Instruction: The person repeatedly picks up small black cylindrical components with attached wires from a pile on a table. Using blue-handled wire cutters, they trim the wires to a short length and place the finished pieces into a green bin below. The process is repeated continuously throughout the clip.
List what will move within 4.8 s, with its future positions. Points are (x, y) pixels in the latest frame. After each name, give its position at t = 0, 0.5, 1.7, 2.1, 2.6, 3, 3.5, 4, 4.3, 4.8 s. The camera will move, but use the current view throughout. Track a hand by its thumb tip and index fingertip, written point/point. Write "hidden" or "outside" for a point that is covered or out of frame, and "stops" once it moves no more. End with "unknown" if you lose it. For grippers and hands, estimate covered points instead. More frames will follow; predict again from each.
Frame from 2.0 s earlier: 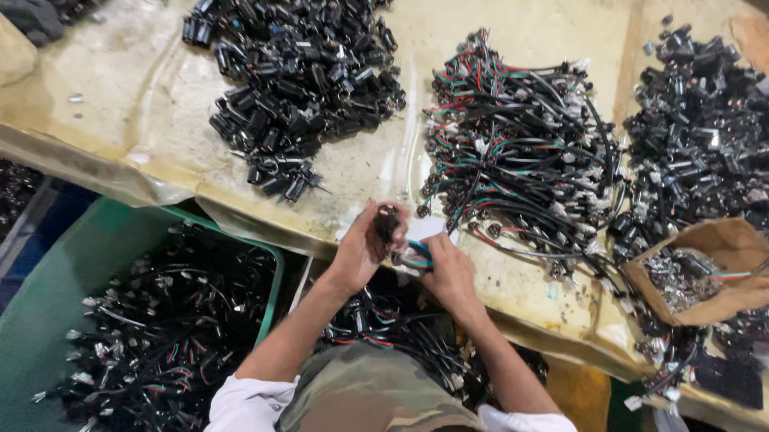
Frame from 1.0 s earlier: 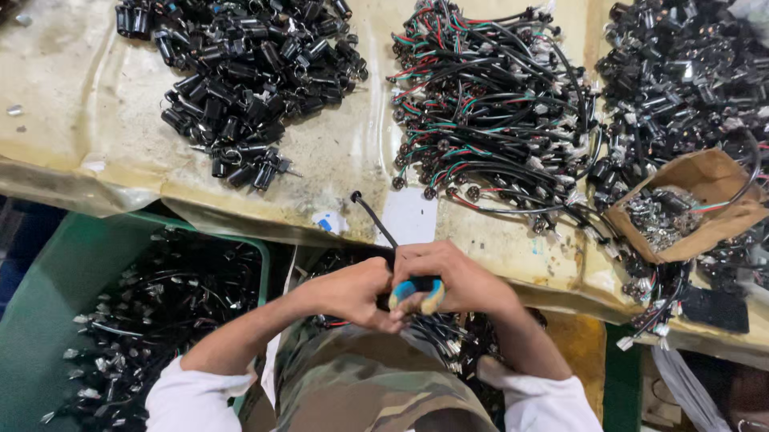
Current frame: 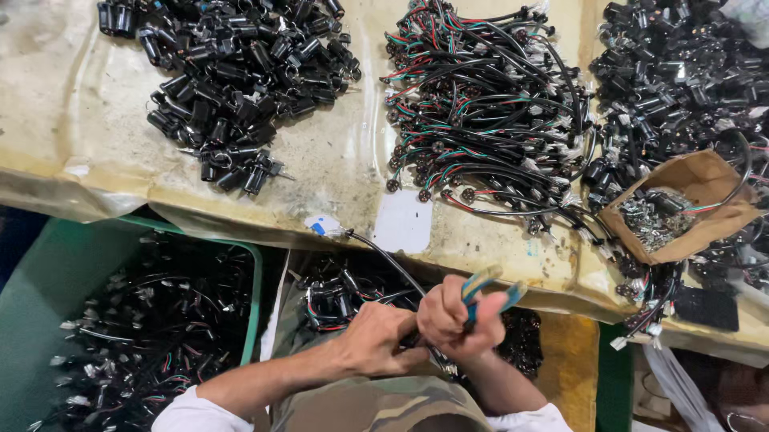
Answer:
blue-handled pliers: (487, 298) (468, 198) (391, 235) (529, 223) (509, 227) (485, 226) (491, 229) (486, 236) (501, 246) (510, 254)
black cylindrical key switch: (408, 340) (313, 347) hidden hidden hidden hidden hidden hidden hidden hidden
black cable with colored wires: (394, 264) (355, 360) hidden hidden hidden hidden hidden hidden hidden hidden
black cylindrical key switch: hidden hidden (351, 226) (334, 227) (362, 276) (403, 292) hidden hidden hidden hidden
black cable with colored wires: hidden hidden (427, 177) (470, 191) (440, 220) (426, 229) (427, 231) (423, 241) (430, 250) (433, 251)
left hand: (421, 359)/(411, 342) (334, 380)/(350, 373) (337, 211)/(360, 227) (349, 239)/(350, 231) (390, 287)/(384, 273) (422, 286)/(418, 273) (405, 321)/(419, 302) (419, 287)/(434, 279) (428, 314)/(437, 303) (433, 326)/(440, 318)
right hand: (508, 310)/(462, 320) (447, 209)/(461, 210) (388, 234)/(402, 226) (507, 221)/(502, 217) (521, 238)/(495, 241) (502, 240)/(474, 244) (507, 242)/(478, 247) (501, 258)/(472, 259) (519, 275)/(488, 274) (532, 286)/(497, 283)

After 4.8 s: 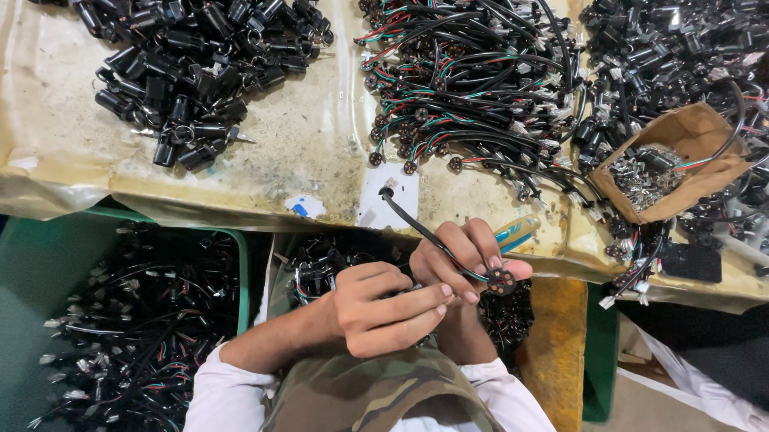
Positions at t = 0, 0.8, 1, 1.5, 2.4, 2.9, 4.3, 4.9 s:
blue-handled pliers: (509, 238) (479, 258) (453, 240) (411, 240) (509, 233) (457, 135) (426, 143) (347, 73)
black cylindrical key switch: hidden (371, 232) (367, 245) (375, 255) (397, 277) hidden hidden hidden
black cable with colored wires: (429, 235) (476, 205) (467, 195) (403, 197) (419, 221) hidden hidden hidden
left hand: (429, 313)/(436, 306) (389, 248)/(386, 224) (393, 267)/(392, 246) (393, 276)/(384, 259) (406, 293)/(403, 278) (327, 300)/(351, 268) (172, 88)/(110, 59) (294, 97)/(265, 64)
right hand: (532, 271)/(496, 268) (434, 258)/(443, 249) (415, 239)/(425, 233) (381, 247)/(399, 237) (508, 235)/(475, 243) (444, 131)/(462, 120) (416, 127)/(425, 116) (375, 78)/(374, 63)

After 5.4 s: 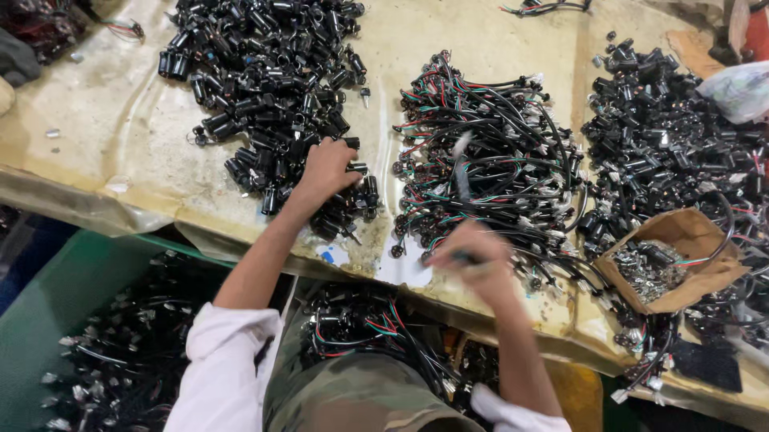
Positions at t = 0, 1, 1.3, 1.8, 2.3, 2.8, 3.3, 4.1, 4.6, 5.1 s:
blue-handled pliers: (464, 257) (398, 273) (403, 276) (442, 296) (439, 331) (512, 351) (476, 238) (417, 280) (423, 278) (475, 332)
black cylindrical key switch: hidden (390, 221) (385, 223) (373, 264) (397, 331) (423, 387) (347, 385) hidden hidden hidden
black cable with colored wires: hidden (461, 219) (458, 220) (446, 231) (424, 264) (420, 309) (415, 391) hidden hidden hidden
black cylindrical key switch: hidden (374, 190) (374, 190) (374, 190) (374, 190) (374, 190) (374, 190) (384, 199) (394, 275) (412, 324)
left hand: (361, 177)/(355, 159) (388, 235)/(389, 213) (386, 236)/(395, 213) (375, 250)/(382, 265) (413, 353)/(415, 335) (430, 398)/(423, 377) (377, 402)/(391, 389) (397, 208)/(389, 190) (397, 288)/(404, 283) (418, 348)/(423, 329)
right hand: (456, 252)/(455, 254) (412, 292)/(408, 263) (401, 286)/(412, 272) (413, 294)/(423, 288) (427, 342)/(429, 324) (539, 364)/(492, 371) (448, 234)/(457, 229) (426, 290)/(427, 266) (411, 288)/(423, 271) (439, 335)/(449, 319)

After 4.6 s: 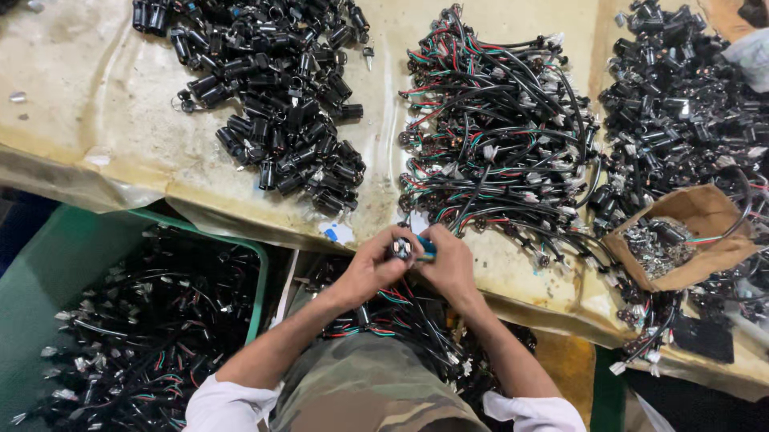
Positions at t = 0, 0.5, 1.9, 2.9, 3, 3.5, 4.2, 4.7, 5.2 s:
blue-handled pliers: (424, 248) (481, 307) (466, 200) (405, 240) (405, 241) (432, 289) (433, 281) (496, 324) (408, 163)
black cylindrical key switch: (400, 248) (417, 299) (368, 345) hidden hidden hidden hidden hidden hidden
black cable with colored wires: (473, 198) (478, 213) (404, 367) hidden hidden hidden hidden hidden hidden
black cylindrical key switch: hidden hidden hidden (365, 176) (379, 184) (390, 255) (395, 304) (417, 349) hidden
black cable with colored wires: hidden hidden hidden hidden hidden (447, 230) (396, 235) (422, 270) (407, 321)
left hand: (400, 260)/(407, 254) (421, 321)/(426, 301) (384, 364)/(398, 349) (375, 191)/(362, 166) (387, 205)/(374, 177) (385, 258)/(397, 257) (413, 318)/(409, 304) (438, 357)/(422, 343) (365, 340)/(388, 309)
right hand: (412, 259)/(424, 242) (445, 309)/(455, 293) (435, 203)/(446, 203) (412, 253)/(414, 234) (412, 253)/(414, 235) (413, 295)/(424, 285) (405, 301)/(413, 288) (504, 342)/(465, 342) (416, 168)/(430, 161)

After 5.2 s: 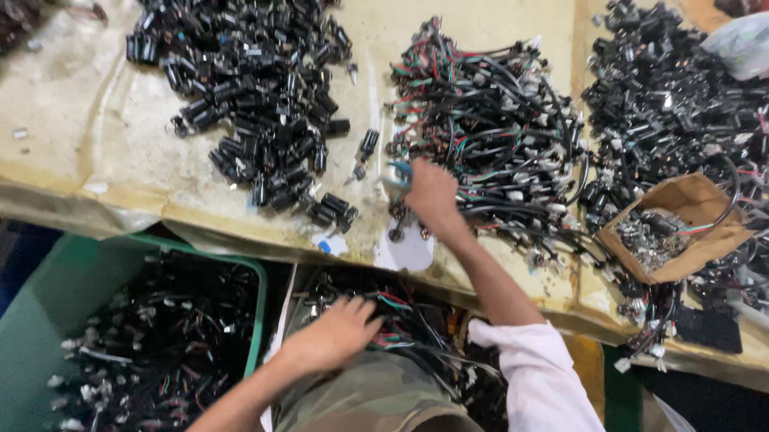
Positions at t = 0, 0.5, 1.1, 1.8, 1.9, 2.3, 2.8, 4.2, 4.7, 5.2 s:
blue-handled pliers: (398, 174) (406, 255) (420, 258) (440, 313) (438, 297) (502, 321) (458, 250) (415, 252) (433, 270) (426, 309)
black cylindrical key switch: (368, 143) (372, 138) (375, 242) (410, 322) (405, 310) (422, 357) (354, 337) hidden hidden hidden
black cable with colored wires: hidden (469, 204) (458, 200) (397, 255) (395, 248) (417, 284) (414, 357) hidden hidden hidden
black cylindrical key switch: hidden hidden hidden hidden hidden hidden hidden (364, 259) (370, 284) (377, 284)
black cable with colored wires: hidden hidden hidden hidden hidden hidden hidden hidden (397, 206) (399, 241)
left hand: (362, 350)/(383, 319) (387, 157)/(372, 148) (406, 261)/(387, 236) (422, 340)/(418, 330) (418, 331)/(414, 319) (436, 388)/(419, 370) (380, 389)/(395, 377) (382, 270)/(384, 258) (400, 297)/(387, 280) (375, 283)/(386, 294)
right hand: (405, 179)/(418, 171) (417, 270)/(417, 246) (407, 266)/(421, 257) (417, 330)/(425, 309) (408, 315)/(420, 299) (514, 334)/(476, 351) (437, 245)/(440, 245) (407, 260)/(414, 243) (409, 275)/(419, 259) (404, 308)/(411, 300)

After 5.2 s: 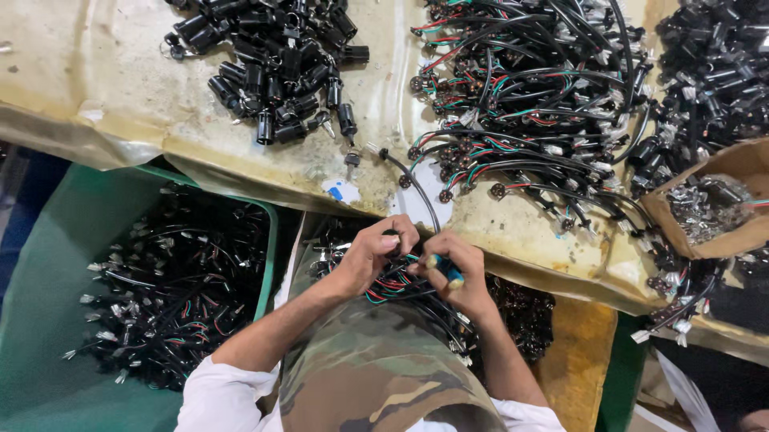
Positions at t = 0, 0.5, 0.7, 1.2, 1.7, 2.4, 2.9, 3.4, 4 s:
blue-handled pliers: (443, 268) (459, 282) (443, 276) (519, 319) (521, 335) (415, 206) (408, 176) (415, 184) (441, 278)
black cylindrical key switch: (392, 240) (405, 282) (400, 284) (426, 329) (433, 313) hidden hidden hidden hidden
black cable with colored wires: (421, 192) (437, 209) (427, 210) (447, 241) (455, 245) hidden hidden hidden hidden
black cylindrical key switch: hidden hidden hidden hidden hidden hidden (376, 181) (385, 200) (402, 278)
black cable with colored wires: hidden hidden hidden hidden hidden hidden (445, 138) (451, 141) (405, 233)
left hand: (389, 240)/(402, 250) (419, 301)/(429, 277) (415, 307)/(414, 289) (445, 350)/(436, 324) (453, 338)/(437, 314) (364, 127)/(349, 135) (392, 195)/(379, 159) (392, 213)/(401, 181) (412, 304)/(414, 287)
right hand: (419, 264)/(428, 258) (441, 279)/(448, 270) (412, 278)/(419, 267) (540, 345)/(488, 333) (522, 378)/(480, 337) (420, 199)/(418, 185) (423, 188)/(408, 162) (415, 194)/(418, 173) (415, 293)/(417, 273)

